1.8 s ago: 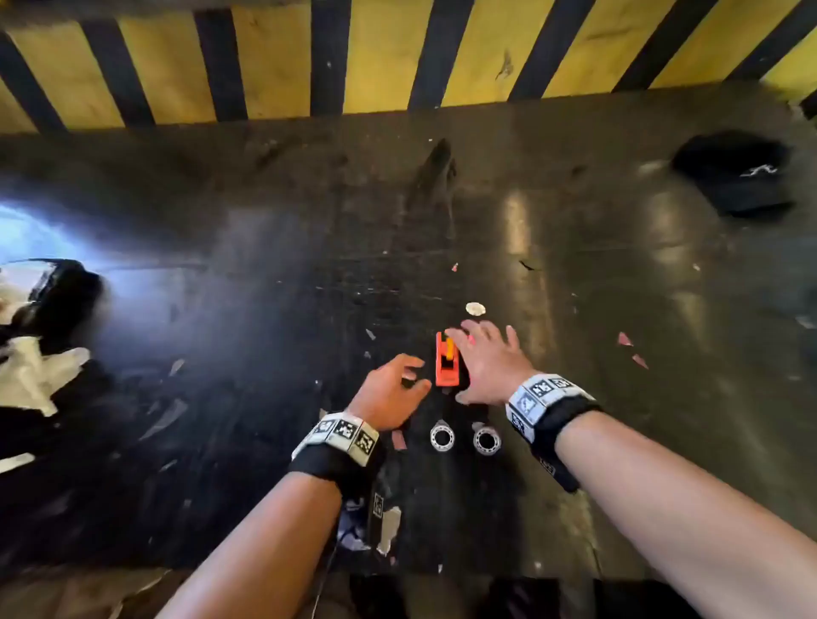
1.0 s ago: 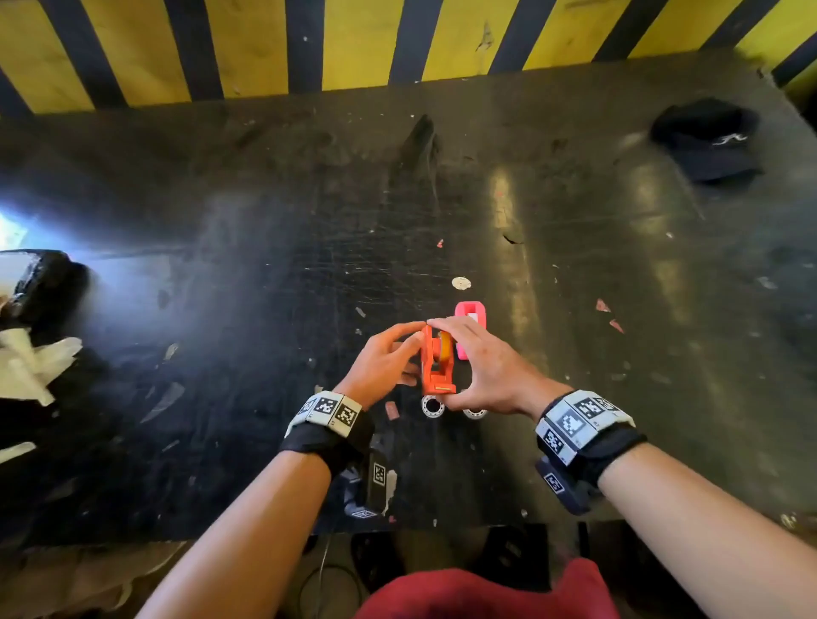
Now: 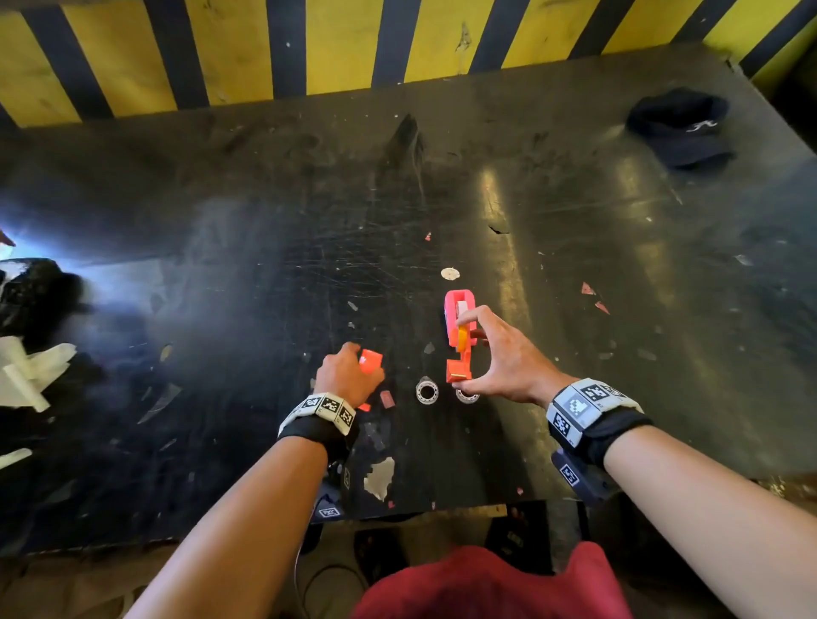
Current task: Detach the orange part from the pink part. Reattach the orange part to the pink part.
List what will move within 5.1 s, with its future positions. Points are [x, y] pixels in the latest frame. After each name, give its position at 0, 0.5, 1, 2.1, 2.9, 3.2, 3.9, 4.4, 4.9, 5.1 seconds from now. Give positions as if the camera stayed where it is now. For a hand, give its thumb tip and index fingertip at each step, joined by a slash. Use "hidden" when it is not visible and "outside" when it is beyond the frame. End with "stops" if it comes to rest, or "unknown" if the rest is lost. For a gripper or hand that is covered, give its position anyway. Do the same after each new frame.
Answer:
orange tape dispenser body: [461, 354] [444, 354] [454, 349] [471, 359] [451, 339] [445, 346] [447, 358] stops
orange dispenser side cover: [369, 370] hidden hidden [350, 386] hidden hidden [359, 381] [424, 351] [431, 351] [434, 353]
yellow tape roll: [462, 338] [446, 338] [411, 331] hidden [401, 407] stops
white tape roll: [426, 392] [426, 392] [426, 392] [431, 369] [433, 329] [440, 329] [442, 341] stops
left hand: [380, 368]/[360, 354] [415, 339]/[404, 338] [421, 339]/[416, 329] [437, 371]/[428, 363] [427, 340]/[431, 314] [434, 339]/[432, 319] [372, 387]/[359, 385] [430, 342]/[424, 323] [440, 345]/[427, 324] [440, 343]/[430, 325]
right hand: [455, 388]/[459, 327] [439, 387]/[443, 326] [445, 383]/[445, 317] [462, 392]/[467, 324] [450, 375]/[444, 307] [439, 382]/[440, 319] [442, 391]/[445, 332] [448, 388]/[448, 327] [442, 395]/[444, 325] [445, 396]/[448, 325]

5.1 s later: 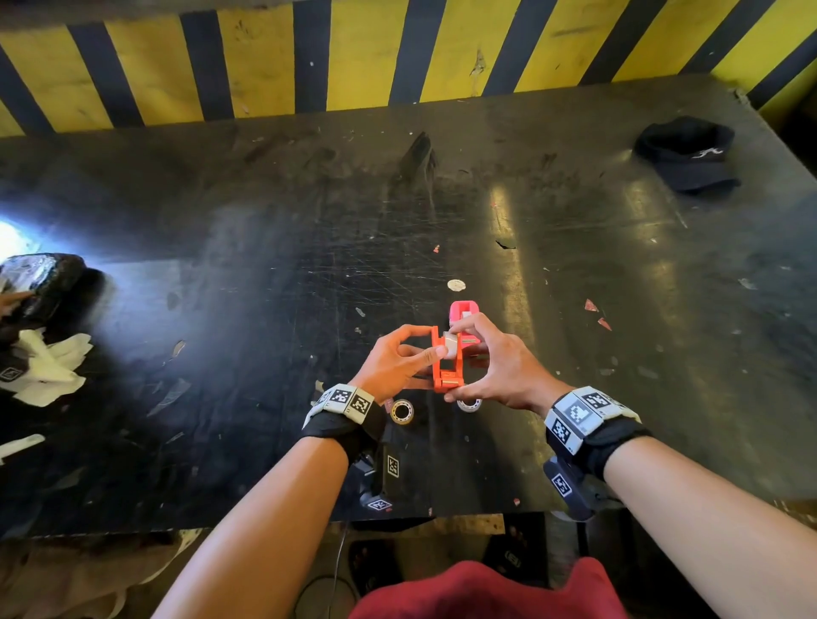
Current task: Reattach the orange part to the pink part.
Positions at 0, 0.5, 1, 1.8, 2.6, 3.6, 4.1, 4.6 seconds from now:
left hand: [443, 349]/[434, 332] [447, 348]/[440, 329] [454, 356]/[446, 323] [457, 351]/[461, 344] [451, 375]/[453, 367] [460, 389]/[437, 335] [453, 358]/[437, 342] [446, 404]/[443, 323]
right hand: [446, 400]/[452, 332] [447, 398]/[454, 330] [451, 402]/[458, 336] [454, 397]/[462, 330] [447, 396]/[453, 328] [453, 402]/[458, 329] [450, 411]/[455, 313] [453, 412]/[460, 308]

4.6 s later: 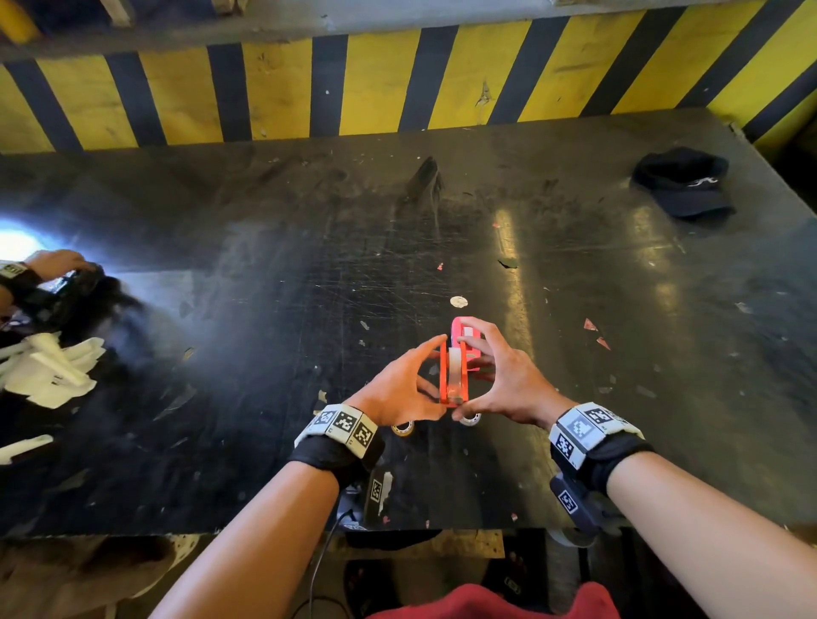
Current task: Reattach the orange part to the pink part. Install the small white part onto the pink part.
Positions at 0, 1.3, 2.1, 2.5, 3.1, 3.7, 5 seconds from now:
orange tape dispenser body: [460, 376] [427, 343] [435, 329] stops
orange dispenser side cover: [444, 373] [416, 342] [422, 327] stops
pink tape dispenser: [467, 341] [464, 342] [469, 332] [465, 348] [469, 361] [468, 340] [471, 338]
white tape roll: [454, 361] [424, 338] stops
white tape roll: [468, 333] [467, 335] [472, 324] [465, 337] [463, 343] [440, 351] [442, 381]
left hand: [445, 413]/[444, 335] [422, 376]/[422, 323] [441, 334]/[431, 296] [467, 357]/[471, 327] [461, 354]/[464, 331] [439, 364]/[438, 340] [442, 400]/[440, 375]
right hand: [452, 421]/[460, 322] [470, 374]/[469, 315] [469, 370]/[474, 304] [466, 388]/[468, 312] [467, 400]/[473, 328] [473, 373]/[470, 318] [479, 362]/[484, 366]

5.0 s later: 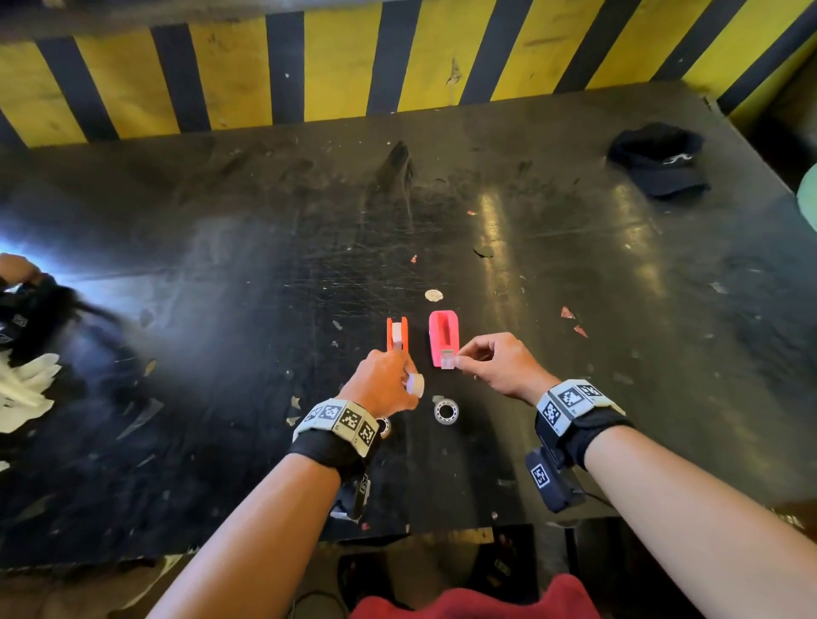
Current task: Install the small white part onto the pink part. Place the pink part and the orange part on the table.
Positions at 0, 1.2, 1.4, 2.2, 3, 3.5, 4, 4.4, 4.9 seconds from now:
white tape roll: [446, 411] [445, 401] [446, 379] [437, 347] [440, 349] [436, 343] [427, 345] [432, 335] [435, 334]
white tape roll: [415, 384] [432, 434] stops
small clear plastic spindle: [448, 360] [479, 389] [478, 379] [448, 347] [450, 349] [445, 340] hidden hidden hidden
left hand: [416, 403]/[413, 376] [460, 407]/[434, 397] [446, 397]/[441, 370] [436, 363]/[433, 333] [438, 365]/[435, 334] [434, 357]/[433, 330] [428, 357]/[424, 334] [434, 353]/[430, 319] [438, 357]/[435, 318]
right hand: [453, 361]/[457, 365] [484, 388]/[486, 392] [485, 379]/[487, 383] [453, 343]/[450, 346] [451, 351]/[449, 351] [457, 368]/[454, 314] [441, 383]/[439, 322] [438, 386]/[434, 312] [440, 383]/[437, 308]

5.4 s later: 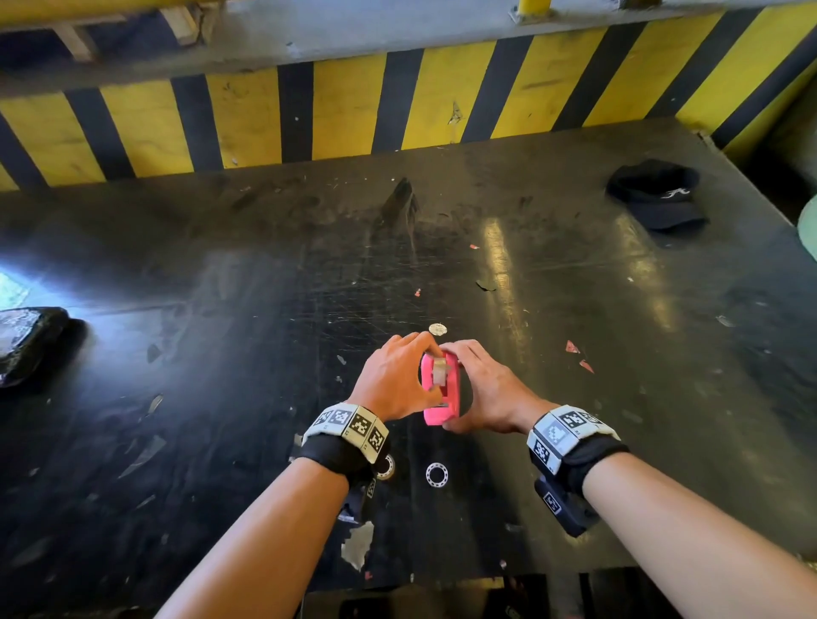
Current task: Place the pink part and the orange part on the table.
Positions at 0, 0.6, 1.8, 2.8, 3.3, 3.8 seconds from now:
pink tape dispenser: [440, 388] [447, 395] [447, 391] [454, 375] [441, 371] [439, 370]
left hand: [444, 396]/[435, 359] [450, 393]/[445, 364] [444, 404]/[447, 401] [410, 416]/[414, 410] [395, 484]/[393, 444] [390, 475]/[392, 450]
right hand: [444, 429]/[438, 350] [450, 437]/[445, 361] [450, 433]/[450, 368] [460, 412]/[458, 355] [449, 405]/[445, 357] [421, 473]/[425, 442]

